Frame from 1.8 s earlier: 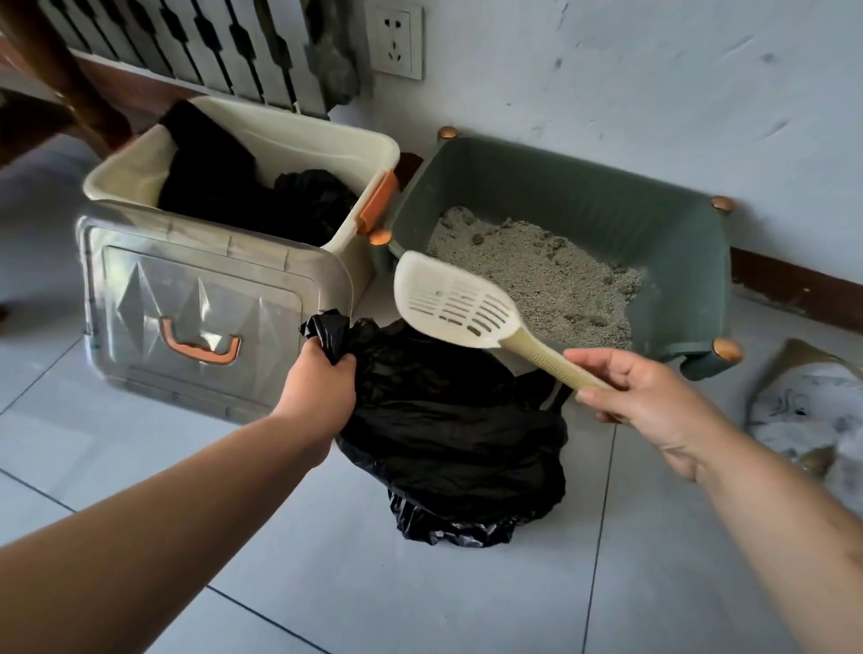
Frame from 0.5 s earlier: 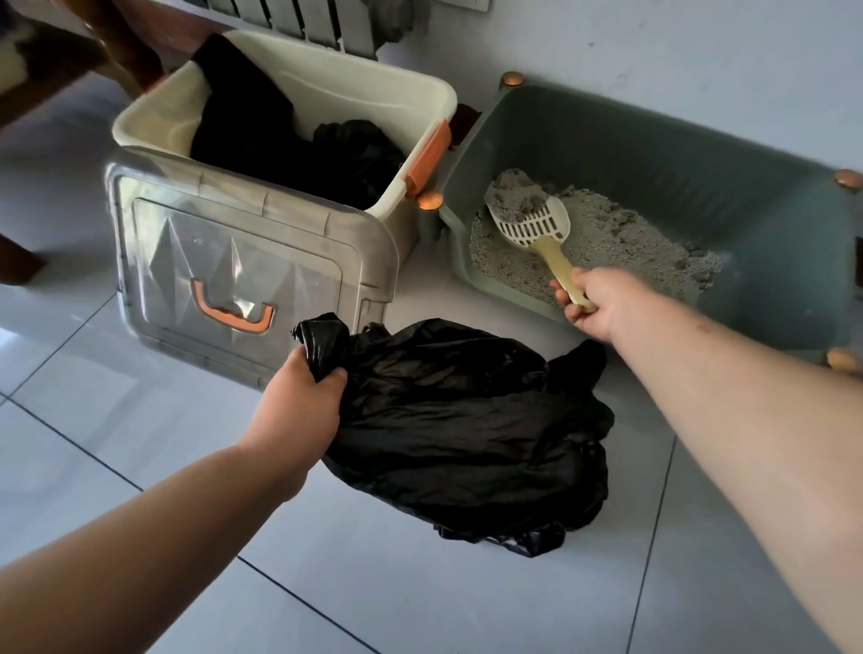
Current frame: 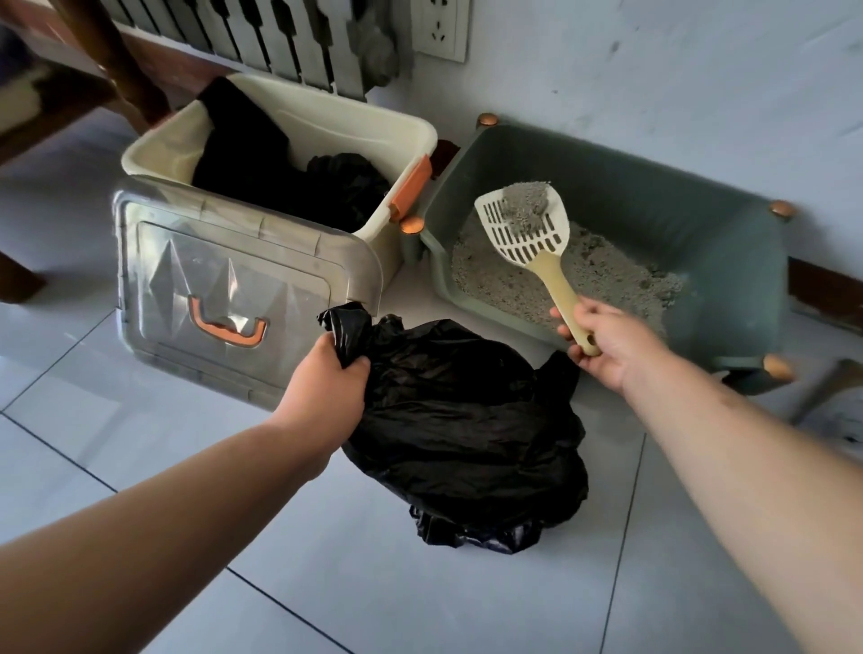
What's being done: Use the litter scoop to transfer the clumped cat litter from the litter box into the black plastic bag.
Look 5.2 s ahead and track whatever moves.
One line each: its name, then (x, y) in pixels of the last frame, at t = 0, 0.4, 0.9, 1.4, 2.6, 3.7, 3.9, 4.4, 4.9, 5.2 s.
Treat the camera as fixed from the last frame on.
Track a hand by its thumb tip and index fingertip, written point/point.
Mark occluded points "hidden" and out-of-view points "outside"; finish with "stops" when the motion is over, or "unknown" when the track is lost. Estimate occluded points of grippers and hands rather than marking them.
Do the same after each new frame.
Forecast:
cream slotted litter scoop: (538, 252) (536, 268) (526, 283) (485, 342) (632, 332) (644, 280) (639, 270) (640, 256) (617, 264) (557, 279)
black plastic bag: (465, 426) (473, 428) (466, 429) (467, 437) (494, 421) (494, 419) (492, 420) (488, 420) (485, 422) (476, 418)
left hand: (361, 353)/(367, 342) (375, 348)/(379, 338) (359, 353)/(364, 347) (353, 347)/(360, 338) (437, 335)/(439, 331) (431, 343)/(433, 342) (428, 344)/(429, 341) (419, 344)/(422, 340) (413, 337)/(417, 332) (387, 331)/(390, 319)
right hand: (573, 309)/(561, 296) (591, 331)/(576, 311) (605, 355)/(584, 333) (592, 407)/(572, 369) (679, 339)/(669, 317) (636, 345)/(627, 335) (633, 338)/(621, 325) (636, 327)/(629, 316) (628, 341)/(616, 327) (617, 375)/(604, 347)

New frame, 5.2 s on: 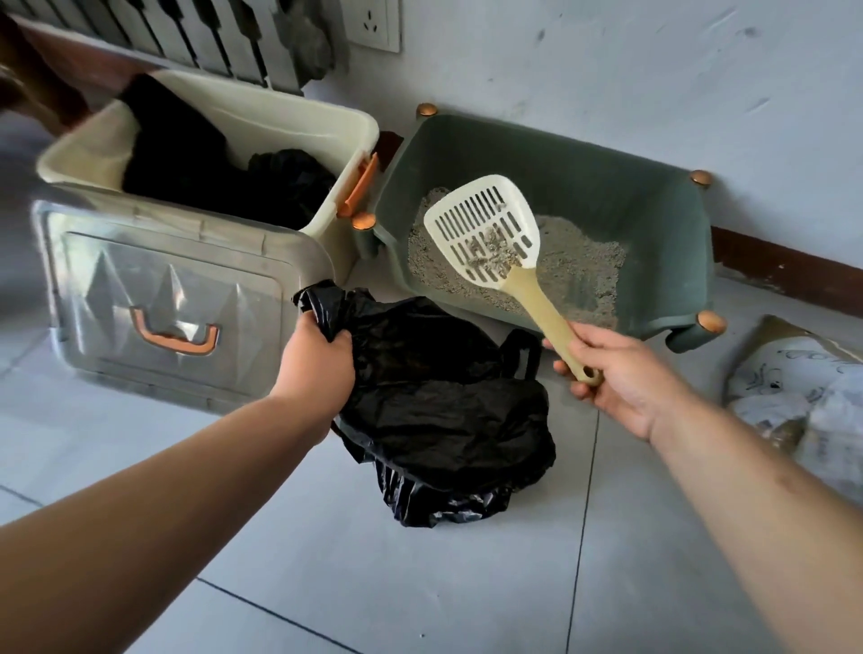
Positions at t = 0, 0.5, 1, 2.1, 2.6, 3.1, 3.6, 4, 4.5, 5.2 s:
cream slotted litter scoop: (504, 262) (468, 341) (576, 259) (611, 295) (547, 298) (501, 283) (517, 263) (506, 251) (501, 258) (449, 313)
black plastic bag: (438, 402) (437, 411) (447, 402) (464, 409) (465, 410) (459, 406) (451, 407) (448, 409) (447, 409) (441, 414)
left hand: (343, 325)/(345, 313) (329, 326)/(329, 319) (368, 324)/(368, 317) (411, 337)/(410, 329) (411, 337)/(410, 329) (392, 334)/(394, 329) (364, 335)/(365, 326) (355, 335)/(358, 325) (353, 332)/(357, 320) (328, 328)/(328, 319)
right hand: (566, 347)/(553, 323) (570, 396)/(549, 363) (645, 265)/(627, 275) (694, 269)/(681, 285) (608, 309)/(599, 309) (545, 323)/(530, 320) (560, 326)/(555, 311) (557, 316)/(547, 302) (563, 321)/(550, 305) (552, 378)/(533, 351)

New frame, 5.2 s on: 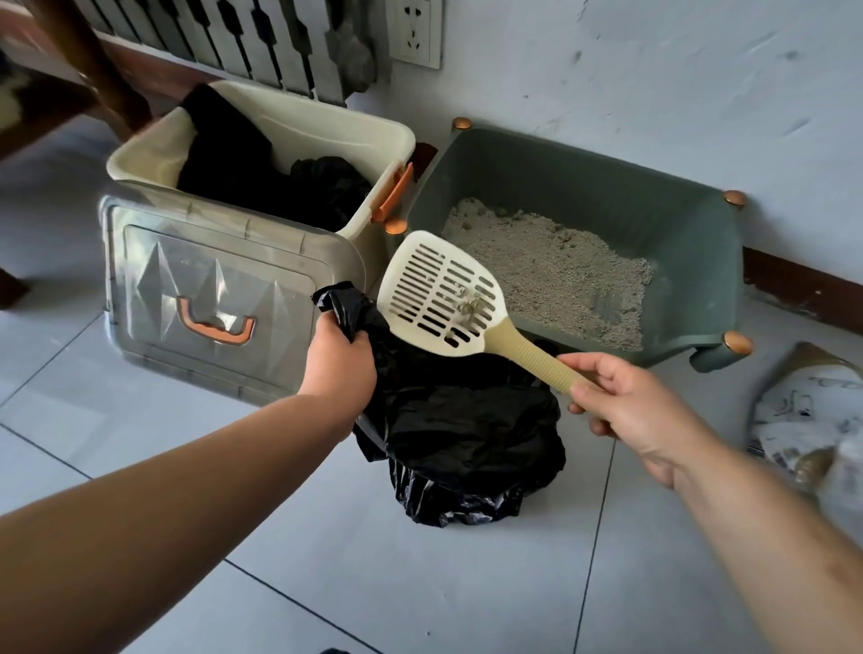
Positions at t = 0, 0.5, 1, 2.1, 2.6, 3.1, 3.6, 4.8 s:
cream slotted litter scoop: (472, 318) (473, 335) (525, 279) (498, 249) (510, 244) (516, 236) (539, 277) (518, 252)
black plastic bag: (458, 415) (461, 421) (456, 410) (459, 395) (463, 395) (463, 397) (470, 396) (471, 401)
left hand: (357, 326)/(357, 317) (355, 330)/(354, 318) (359, 328)/(359, 320) (380, 318)/(382, 314) (388, 321)/(390, 320) (385, 320)/(388, 319) (404, 321)/(406, 316) (398, 329)/(401, 328)
right hand: (570, 387)/(553, 360) (571, 395)/(559, 365) (596, 341)/(585, 323) (543, 287)/(533, 288) (551, 288)/(540, 286) (563, 285)/(553, 285) (603, 293)/(595, 301) (560, 293)/(550, 288)

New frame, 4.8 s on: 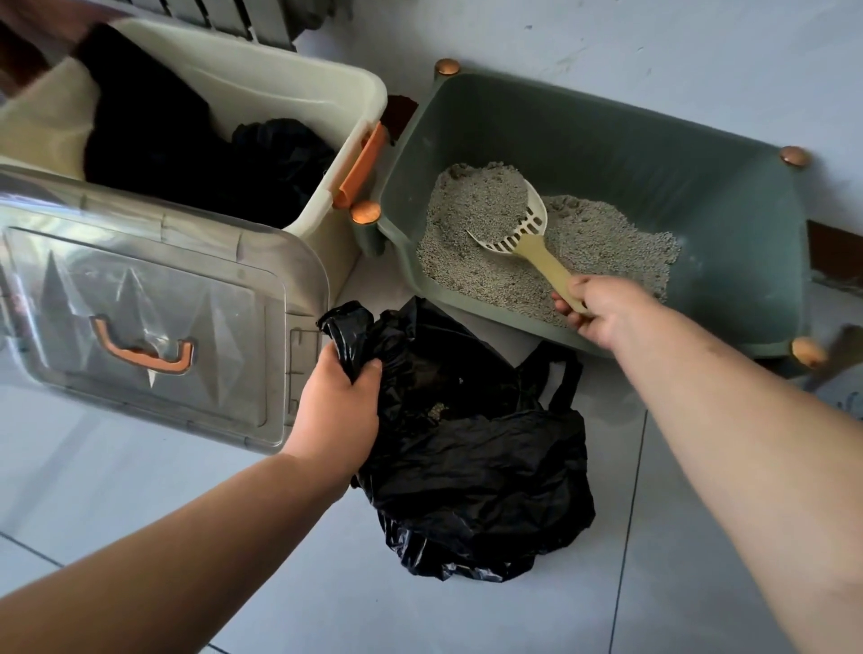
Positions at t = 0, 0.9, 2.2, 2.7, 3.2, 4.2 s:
cream slotted litter scoop: (522, 236) (519, 232) (511, 257) (466, 364) (591, 274) (530, 234)
black plastic bag: (472, 441) (469, 443) (452, 461) (450, 468) (471, 459) (476, 446)
left hand: (375, 352)/(379, 350) (372, 350)/(374, 345) (319, 363)/(318, 358) (308, 369)/(310, 360) (366, 360)/(367, 354) (380, 355)/(381, 354)
right hand: (574, 285)/(563, 281) (580, 291)/(567, 283) (618, 362)/(597, 331) (602, 431)/(586, 398) (598, 300)/(586, 320) (549, 298)/(536, 292)

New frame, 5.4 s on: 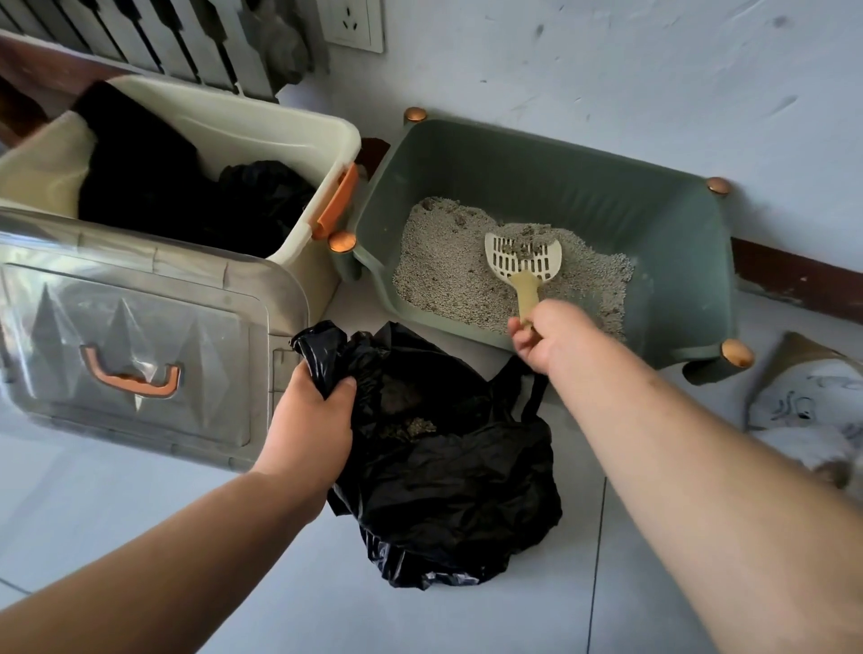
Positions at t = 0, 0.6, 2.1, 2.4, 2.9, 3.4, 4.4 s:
cream slotted litter scoop: (525, 274) (523, 250) (472, 246) (476, 248) (490, 255) (478, 235) (487, 257)
left hand: (352, 370)/(353, 368) (349, 377)/(352, 373) (331, 376)/(335, 370) (332, 376)/(337, 367) (337, 375)/(343, 368) (336, 376)/(342, 370) (322, 393)/(329, 386)
right hand: (527, 321)/(517, 308) (536, 326)/(530, 321) (523, 293)/(513, 291) (537, 284)/(527, 282) (560, 284)/(550, 288) (548, 250)/(539, 256) (569, 301)/(555, 296)

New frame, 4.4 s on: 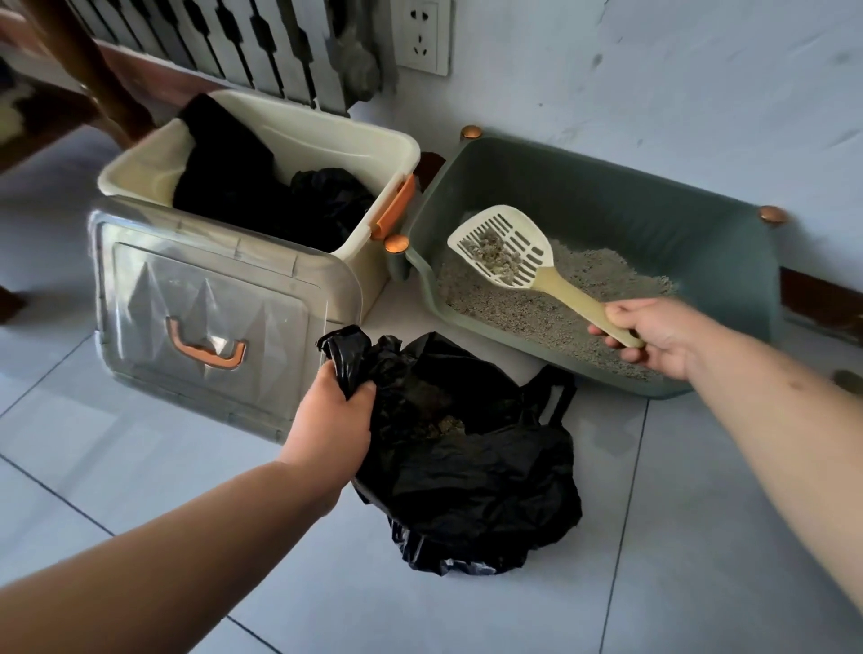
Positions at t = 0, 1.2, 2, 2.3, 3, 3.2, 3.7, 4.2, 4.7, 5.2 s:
cream slotted litter scoop: (529, 268) (494, 413) (590, 314) (559, 311) (515, 278) (524, 280) (534, 275) (549, 286) (591, 302) (570, 276)
black plastic bag: (464, 453) (451, 471) (465, 452) (467, 447) (461, 448) (462, 449) (461, 451) (468, 453) (478, 451) (477, 444)
left hand: (369, 376)/(375, 371) (331, 370)/(334, 363) (383, 363)/(387, 364) (380, 373)/(386, 368) (365, 382)/(371, 374) (367, 381)/(372, 373) (366, 379)/(374, 375) (378, 375)/(386, 374) (408, 369)/(412, 365) (395, 364)/(399, 361)
right hand: (606, 316)/(592, 311) (602, 441)/(575, 432) (688, 324)/(684, 339) (634, 320)/(621, 331) (574, 321)/(564, 317) (581, 326)/(571, 322) (597, 322)/(585, 318) (625, 316)/(611, 318) (662, 317)/(653, 330) (634, 300)/(624, 312)

